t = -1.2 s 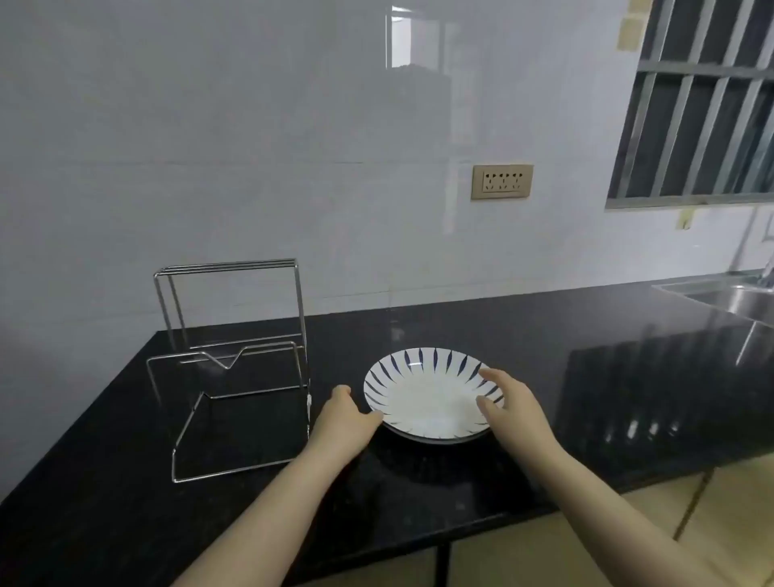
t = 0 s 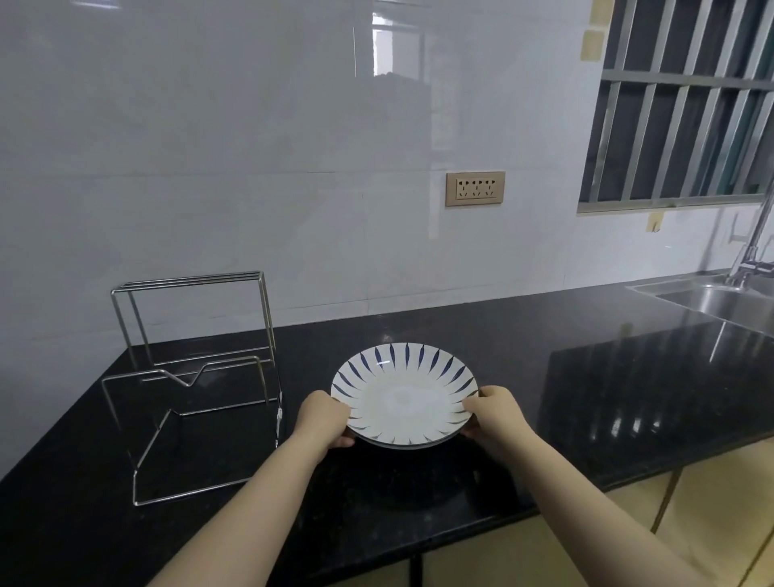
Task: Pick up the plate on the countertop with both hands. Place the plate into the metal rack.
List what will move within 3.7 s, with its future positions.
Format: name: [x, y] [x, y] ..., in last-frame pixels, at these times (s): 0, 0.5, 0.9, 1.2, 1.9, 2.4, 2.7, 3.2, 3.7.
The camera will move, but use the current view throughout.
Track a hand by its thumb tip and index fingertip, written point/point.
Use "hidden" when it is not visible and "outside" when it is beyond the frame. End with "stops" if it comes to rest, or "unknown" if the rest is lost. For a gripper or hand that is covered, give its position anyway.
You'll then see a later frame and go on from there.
white plate with blue petal pattern: [404, 393] [378, 353] [307, 319] [240, 294] [182, 267] [195, 328] [200, 354] [206, 381] [209, 390]
left hand: [344, 412]/[352, 410] [307, 372]/[314, 370] [225, 339]/[236, 335] [147, 327]/[158, 316] [88, 305]/[102, 299] [107, 362]/[122, 359] [116, 385]/[129, 383] [123, 416]/[140, 408] [124, 421]/[141, 415]
right hand: [473, 412]/[467, 406] [454, 368]/[442, 371] [396, 329]/[389, 339] [331, 297]/[333, 307] [276, 278]/[253, 269] [281, 329]/[255, 319] [280, 351]/[256, 335] [285, 374]/[263, 360] [287, 381]/[269, 367]

